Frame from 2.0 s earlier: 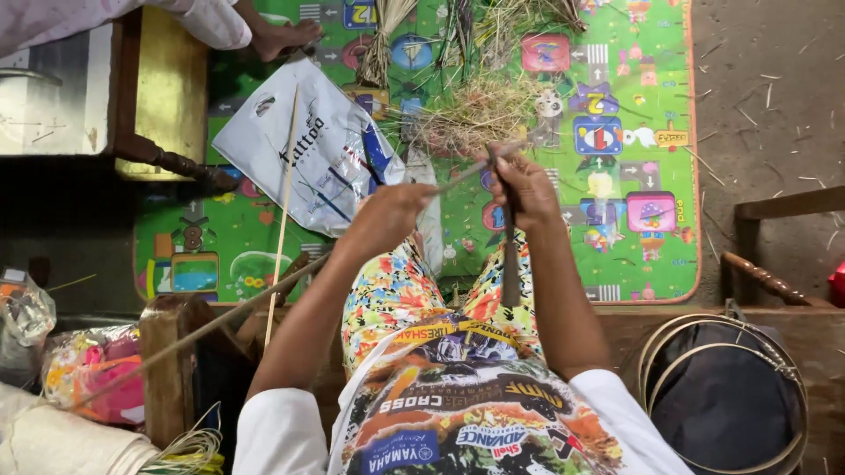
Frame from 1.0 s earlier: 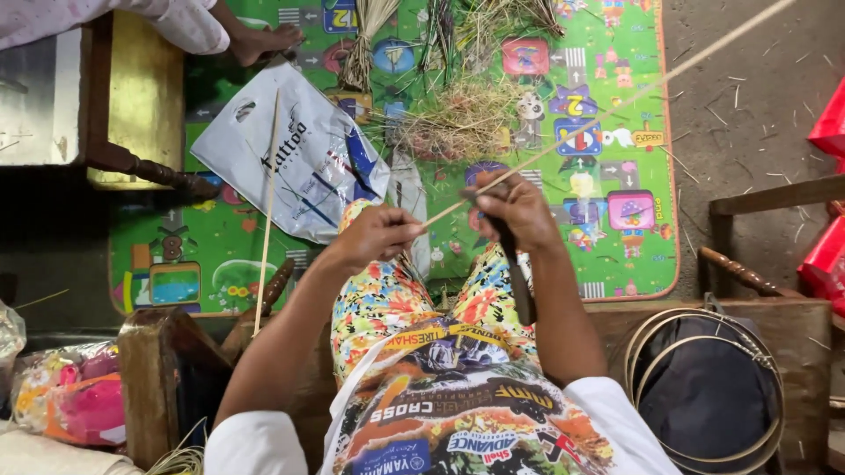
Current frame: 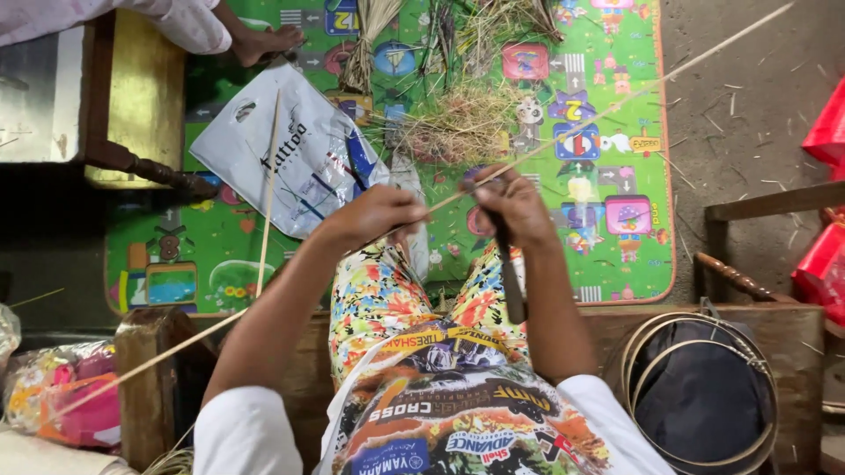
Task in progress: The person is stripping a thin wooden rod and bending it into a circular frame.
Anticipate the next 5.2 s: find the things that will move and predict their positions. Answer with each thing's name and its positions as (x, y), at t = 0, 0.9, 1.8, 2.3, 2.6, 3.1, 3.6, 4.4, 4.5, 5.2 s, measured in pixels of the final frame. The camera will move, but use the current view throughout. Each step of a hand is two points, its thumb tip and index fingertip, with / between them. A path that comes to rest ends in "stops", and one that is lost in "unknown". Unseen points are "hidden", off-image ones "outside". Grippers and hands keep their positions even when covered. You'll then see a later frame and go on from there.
long thin wooden strip: (433, 208) (330, 255) (476, 173) (485, 171) (474, 184) (454, 204) (413, 218) (352, 259) (341, 265) (334, 252)
dark-handled knife: (506, 253) (617, 231) (527, 232) (479, 265) (510, 250) (553, 232) (518, 242) (532, 239) (549, 232) (540, 239)
left hand: (427, 211)/(418, 226) (292, 265)/(300, 275) (378, 220)/(377, 242) (429, 212)/(427, 217) (419, 222)/(421, 230) (349, 264)/(354, 273) (401, 221)/(404, 231) (381, 241)/(395, 234) (367, 255)/(383, 245) (381, 230)/(390, 216)
right hand: (477, 193)/(479, 174) (622, 157)/(629, 140) (522, 159)/(519, 145) (447, 208)/(446, 188) (486, 189)/(487, 171) (539, 162)/(540, 144) (501, 173)/(503, 155) (511, 172)/(514, 152) (537, 161)/(540, 142) (523, 174)/(517, 149)

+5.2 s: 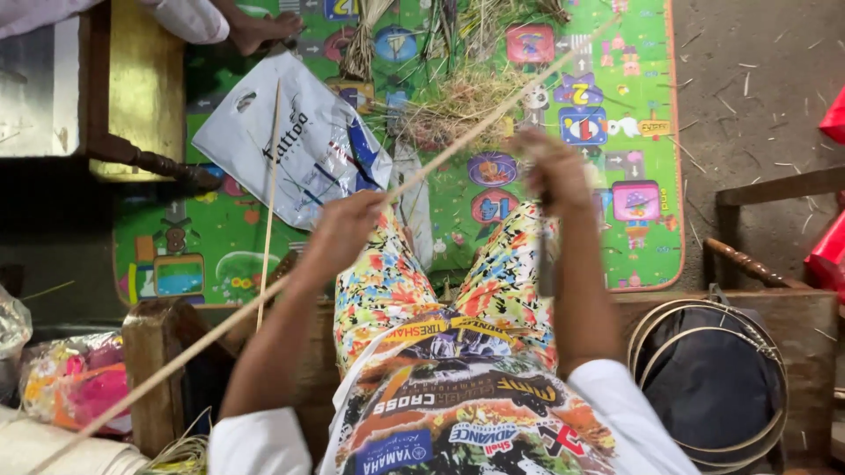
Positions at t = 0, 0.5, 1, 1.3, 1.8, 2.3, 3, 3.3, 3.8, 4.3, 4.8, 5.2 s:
long thin wooden strip: (337, 239) (373, 242) (330, 273) (255, 283) (323, 277) (319, 276) (295, 253) (306, 269) (323, 273) (363, 274) (338, 264) (357, 250)
dark-handled knife: (547, 224) (553, 218) (599, 190) (641, 186) (509, 232) (635, 193) (603, 205) (598, 211) (580, 317) (574, 337) stops
left hand: (385, 216)/(393, 201) (418, 219)/(426, 225) (355, 263)/(370, 259) (304, 251)/(317, 253) (413, 212)/(424, 204) (349, 266)/(365, 265) (362, 207)/(362, 213) (385, 228)/(378, 231) (395, 240)/(392, 245) (423, 264)/(419, 264) (410, 244)/(406, 247) (442, 231)/(436, 231)
right hand: (530, 157)/(524, 131) (540, 143)/(541, 125) (598, 110)/(598, 95) (657, 105)/(656, 103) (488, 164)/(488, 155) (648, 121)/(652, 114) (583, 198)/(576, 181) (589, 204)/(590, 191) (575, 303)/(580, 303) (617, 212)/(626, 202) (604, 202)/(617, 196) (525, 198)/(525, 191)

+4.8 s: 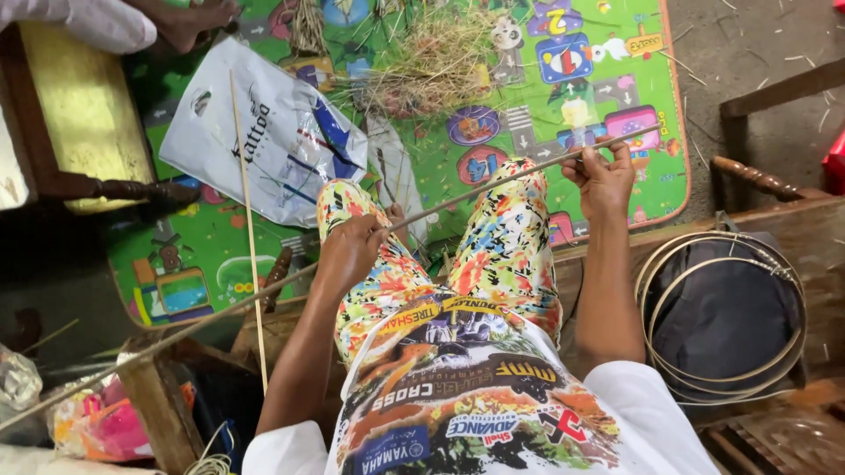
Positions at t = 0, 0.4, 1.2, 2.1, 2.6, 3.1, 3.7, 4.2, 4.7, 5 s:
long thin wooden strip: (317, 268) (334, 249) (549, 178) (600, 140) (508, 157) (553, 113) (576, 121) (572, 158) (549, 139) (536, 117)
thin wooden hoop: (720, 318) (720, 318) (720, 318) (720, 318) (720, 318) (719, 312) (721, 330) (570, 207) (430, 214) (429, 209)
left hand: (386, 235)/(382, 239) (417, 214)/(411, 215) (380, 207)/(375, 217) (329, 210)/(316, 230) (366, 224)/(359, 238) (376, 214)/(372, 225) (365, 216)/(361, 227) (336, 246)/(331, 252) (355, 258)/(357, 248) (363, 263)/(362, 262)
right hand: (589, 148)/(602, 138) (501, 160)/(501, 151) (678, 144)/(665, 147) (629, 129)/(642, 129) (696, 223)/(702, 219) (692, 363)/(686, 372) (720, 413)/(729, 405) (663, 192)/(663, 181) (495, 140)/(493, 141) (512, 148)/(505, 155)

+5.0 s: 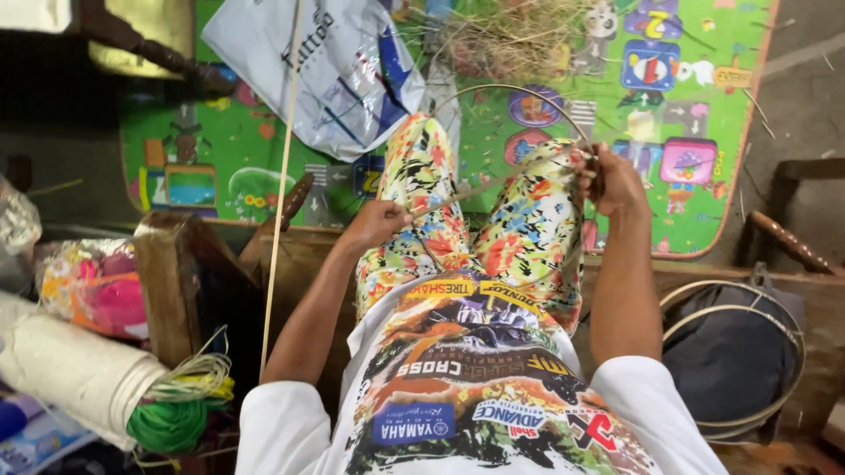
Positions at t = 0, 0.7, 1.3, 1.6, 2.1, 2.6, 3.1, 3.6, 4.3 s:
long thin wooden strip: (647, 120) (680, 127) (660, 129) (631, 128) (640, 122) (637, 122) (647, 121) (669, 116) (674, 100)
thin wooden hoop: (503, 182) (499, 166) (494, 169) (495, 159) (491, 160) (489, 159) (488, 158) (499, 161) (494, 168)
left hand: (410, 216)/(408, 216) (409, 226)/(406, 217) (396, 219)/(401, 207) (387, 207)/(400, 210) (400, 207)/(401, 208) (401, 204)/(400, 206) (401, 203)/(402, 201) (409, 204)/(406, 200) (401, 213)/(397, 213)
right hand: (599, 146)/(589, 150) (611, 129)/(590, 138) (595, 146)/(586, 143) (598, 132)/(585, 134) (598, 128)/(584, 131) (597, 126)/(583, 130) (598, 127)/(583, 132) (610, 130)/(587, 134) (601, 124)/(588, 131)

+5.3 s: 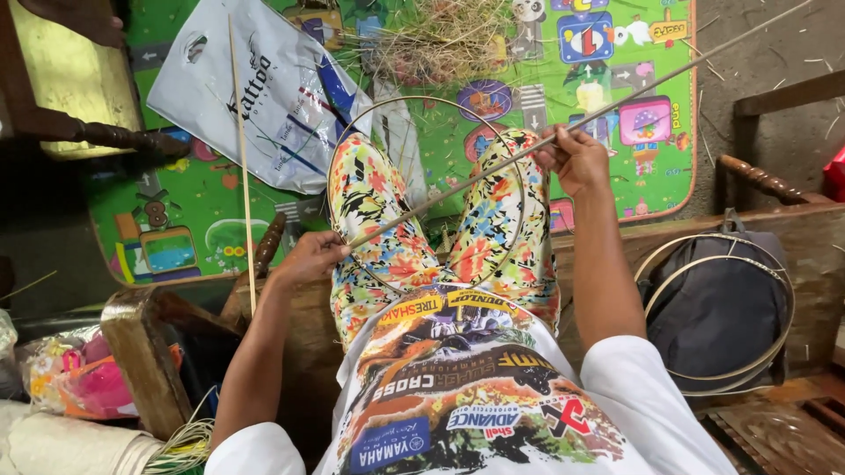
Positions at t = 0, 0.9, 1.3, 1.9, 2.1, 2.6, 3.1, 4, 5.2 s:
long thin wooden strip: (601, 112) (603, 115) (607, 116) (601, 115) (606, 114) (601, 142) (578, 135) (425, 155) (437, 167)
left hand: (347, 251)/(343, 250) (349, 251)/(345, 251) (347, 250)/(343, 248) (352, 248)/(345, 257) (350, 247)/(345, 256) (319, 216)/(318, 228) (270, 190)/(265, 203) (422, 157)/(415, 166) (428, 174)/(427, 179)
right hand: (561, 129)/(559, 130) (588, 119)/(600, 112) (590, 126)/(599, 107) (595, 111)/(595, 109) (592, 111)/(595, 112) (606, 143)/(603, 137) (590, 133)/(585, 130) (437, 154)/(431, 150) (449, 171)/(460, 175)

